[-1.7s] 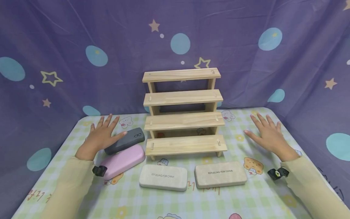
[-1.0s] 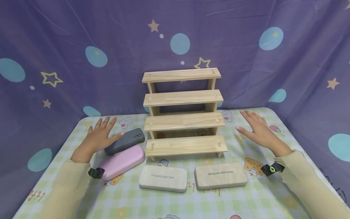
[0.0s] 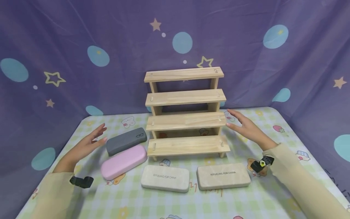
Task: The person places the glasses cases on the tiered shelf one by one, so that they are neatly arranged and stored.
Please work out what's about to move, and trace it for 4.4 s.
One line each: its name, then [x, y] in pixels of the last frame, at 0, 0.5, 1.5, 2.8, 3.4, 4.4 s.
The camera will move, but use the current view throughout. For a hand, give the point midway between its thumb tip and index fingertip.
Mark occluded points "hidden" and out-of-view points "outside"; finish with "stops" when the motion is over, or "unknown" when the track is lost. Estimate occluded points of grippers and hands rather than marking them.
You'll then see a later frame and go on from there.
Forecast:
dark gray glasses case: [127, 141] [127, 141] [127, 141] [127, 140] [127, 140] [120, 133]
left hand: [101, 131] [101, 136] [105, 139] [111, 143] [112, 143] [104, 136]
right hand: [223, 117] [217, 115] stops

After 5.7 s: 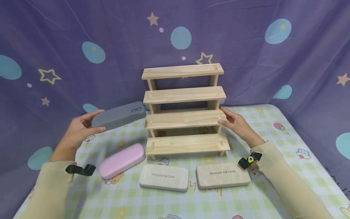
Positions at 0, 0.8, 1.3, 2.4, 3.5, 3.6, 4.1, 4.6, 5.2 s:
dark gray glasses case: [119, 116] [137, 112] [149, 104] [173, 81] [179, 63] [178, 62] [180, 65] stops
left hand: [100, 119] [118, 114] [130, 105] [153, 81] [161, 61] [160, 61] [163, 62] stops

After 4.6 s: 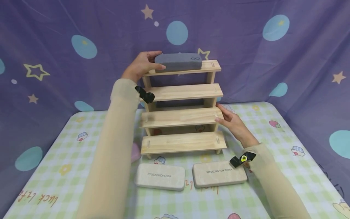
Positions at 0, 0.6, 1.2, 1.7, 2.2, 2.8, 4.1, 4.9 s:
pink glasses case: [135, 152] [135, 152] [135, 152] [135, 152] [135, 152] [135, 152] [135, 152] [115, 161]
left hand: [160, 59] [160, 59] [151, 59] [142, 78] [136, 109] [129, 133] [107, 155] [105, 164]

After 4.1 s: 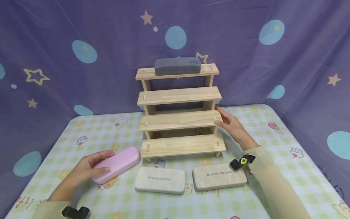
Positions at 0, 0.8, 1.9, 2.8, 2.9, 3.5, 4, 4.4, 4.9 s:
pink glasses case: [116, 165] [115, 164] [114, 157] [105, 146] [107, 145] [122, 136] [135, 124] [152, 113] [163, 97]
left hand: [106, 159] [104, 168] [102, 158] [90, 148] [92, 147] [107, 138] [120, 125] [136, 114] [148, 97]

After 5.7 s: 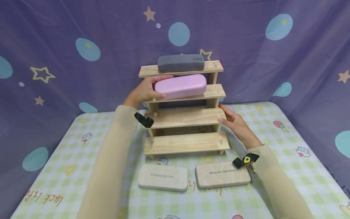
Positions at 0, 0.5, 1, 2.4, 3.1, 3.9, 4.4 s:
left hand: [166, 86] [166, 88] [168, 86] [145, 126] [147, 173] stops

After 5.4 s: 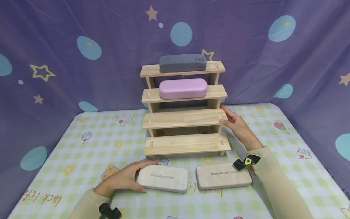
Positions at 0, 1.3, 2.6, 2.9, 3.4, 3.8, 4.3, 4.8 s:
off-white glasses case with lettering: [162, 179] [161, 175] [169, 156] [173, 142] [179, 123] [185, 117] [186, 115] [184, 114]
left hand: [148, 176] [147, 171] [153, 153] [157, 143] [162, 124] [169, 118] [170, 115] [169, 115]

